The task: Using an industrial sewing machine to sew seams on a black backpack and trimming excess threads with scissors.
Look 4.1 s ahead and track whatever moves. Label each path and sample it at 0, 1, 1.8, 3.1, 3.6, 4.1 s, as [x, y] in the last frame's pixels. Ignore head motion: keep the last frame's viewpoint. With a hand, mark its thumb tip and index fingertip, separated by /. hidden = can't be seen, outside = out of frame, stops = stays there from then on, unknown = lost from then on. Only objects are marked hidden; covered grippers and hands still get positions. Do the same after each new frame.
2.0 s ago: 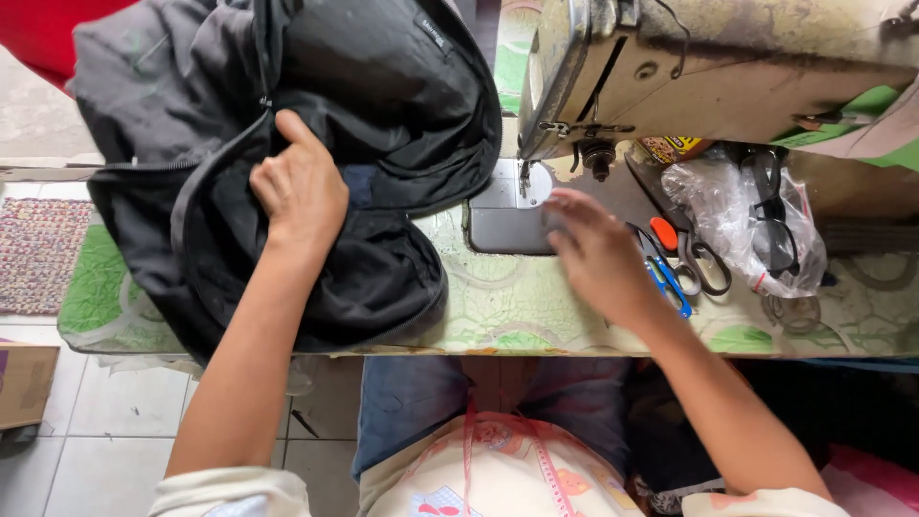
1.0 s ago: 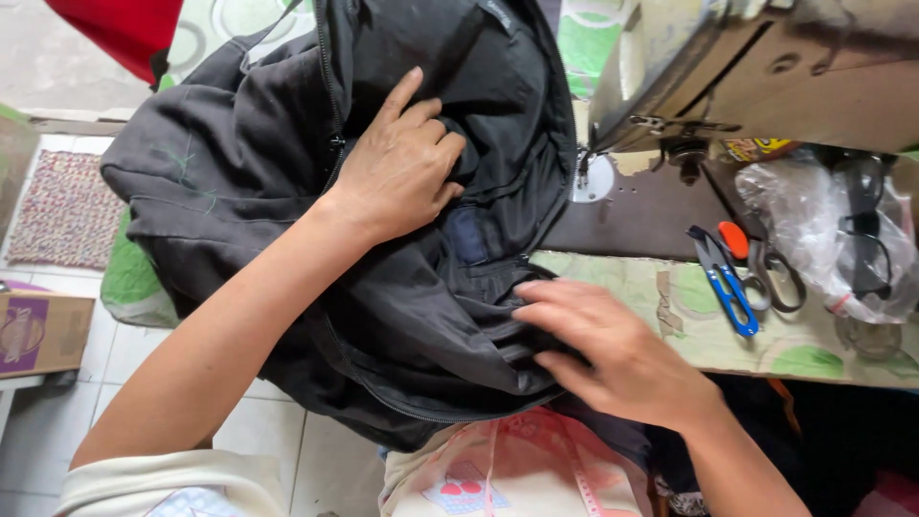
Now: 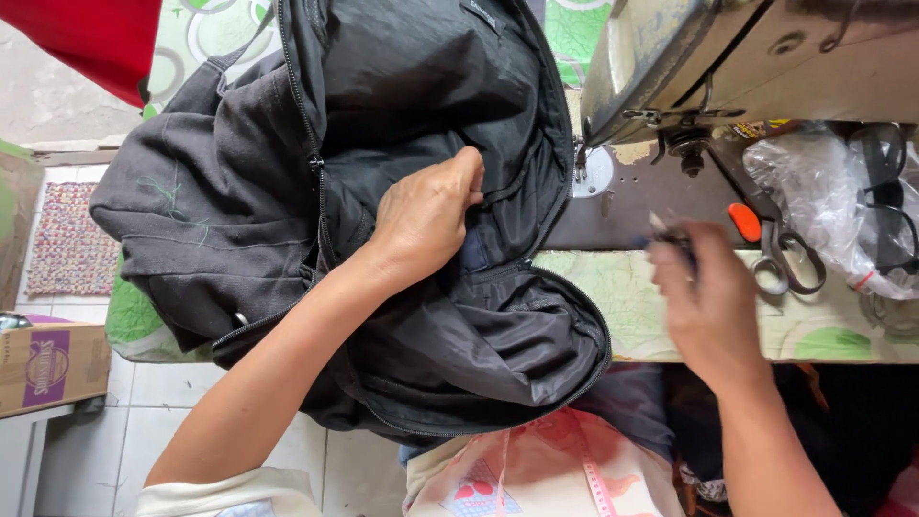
black backpack: [359, 208] [349, 223] [344, 222] [350, 223] [353, 215] [353, 215]
blue thread snips: [672, 244] [536, 201] [492, 212] [690, 289] [703, 299] [695, 313]
left hand: [445, 200]/[465, 195] [465, 183]/[462, 189] [469, 184]/[458, 188] [457, 211]/[457, 214] [508, 257]/[506, 235] [632, 338]/[621, 346]
right hand: [661, 252]/[661, 238] [511, 227]/[529, 183] [489, 219]/[512, 226] [675, 307]/[659, 267] [689, 317]/[682, 256] [693, 338]/[676, 284]

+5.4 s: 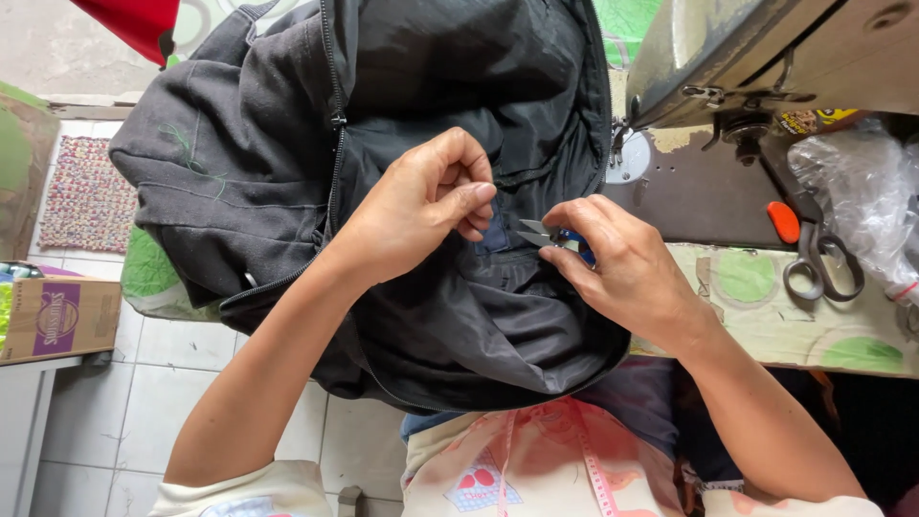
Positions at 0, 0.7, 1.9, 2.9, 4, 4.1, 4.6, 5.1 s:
black backpack: [373, 194] [372, 199] [359, 201] [377, 191] [352, 182] [346, 176] [330, 170] [300, 139]
blue thread snips: [560, 238] [587, 241] [508, 202] [586, 210] [529, 131] [509, 129] [465, 71] [482, 61]
left hand: [490, 190]/[480, 193] [480, 215]/[499, 213] [478, 163]/[476, 174] [539, 344]/[510, 255] [522, 252]/[457, 215] [476, 254]/[457, 217] [580, 378]/[477, 237] [170, 196]/[174, 201]
right hand: [546, 250]/[552, 228] [574, 253]/[581, 226] [506, 206]/[502, 193] [568, 223]/[581, 195] [473, 152]/[501, 88] [456, 145]/[480, 85] [432, 133]/[445, 94] [465, 92]/[439, 58]

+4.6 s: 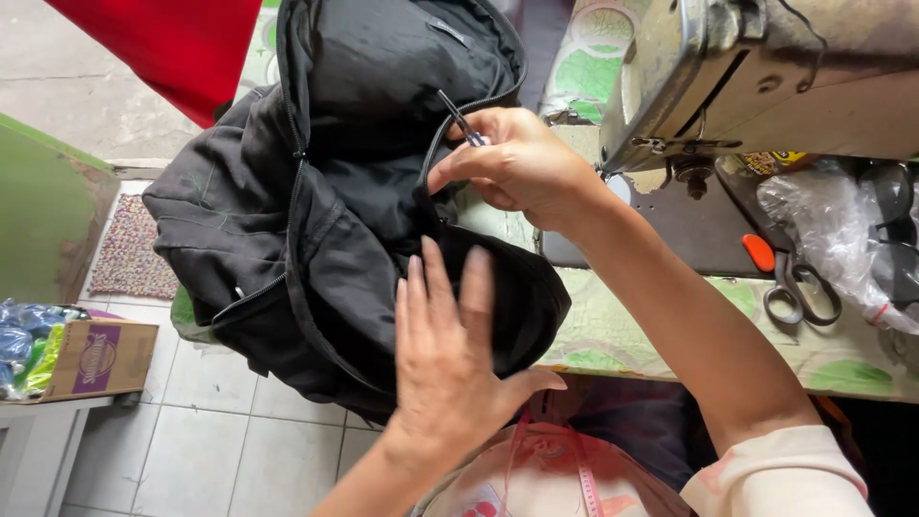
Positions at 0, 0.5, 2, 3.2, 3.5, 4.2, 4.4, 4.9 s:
black backpack: [359, 201] [335, 181] [343, 186] [332, 176] [281, 166] [239, 235] [228, 226] [189, 347]
blue thread snips: [465, 125] [481, 118] [492, 264] [490, 214] [478, 138] outside outside outside
left hand: [571, 383]/[475, 254] [232, 225]/[231, 231] [426, 153]/[415, 144] [413, 143]/[407, 159] [330, 74]/[308, 85] [330, 261]/[352, 261] [327, 257]/[333, 241] [245, 363]/[266, 311]
right hand: [440, 172]/[450, 143] [467, 142]/[447, 116] [466, 221]/[462, 247] [473, 182]/[466, 203] [453, 150]/[471, 118] [291, 28]/outside [231, 12]/outside outside

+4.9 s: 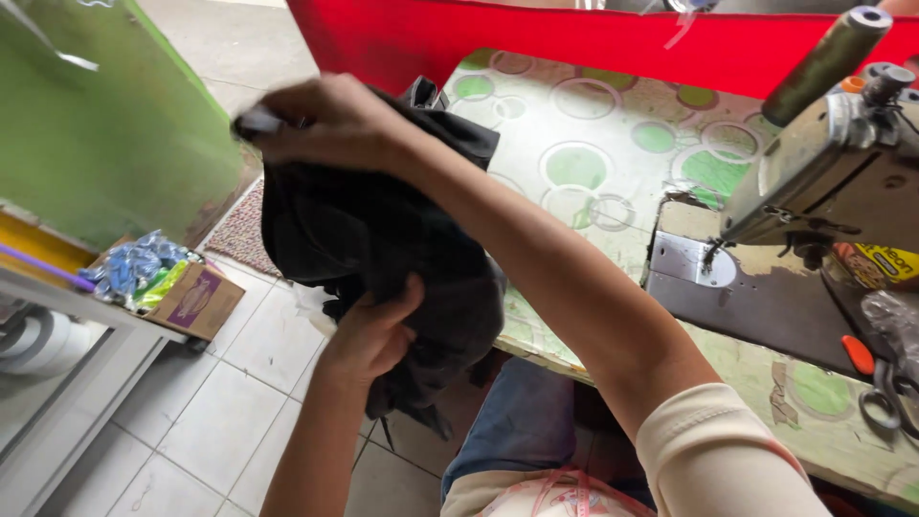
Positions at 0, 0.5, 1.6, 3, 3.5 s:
black backpack: [388, 251] [227, 244] [515, 240] stops
blue thread snips: [258, 124] [339, 177] [632, 141] [564, 328] [597, 230]
left hand: [418, 278]/[428, 255] [87, 195]/[155, 154] [567, 282]/[564, 227] [544, 221]/[535, 220] [529, 203]/[527, 205]
right hand: [262, 149]/[269, 137] [326, 231]/[291, 136] [615, 156]/[611, 145] [567, 306]/[545, 272] [572, 243]/[575, 197]

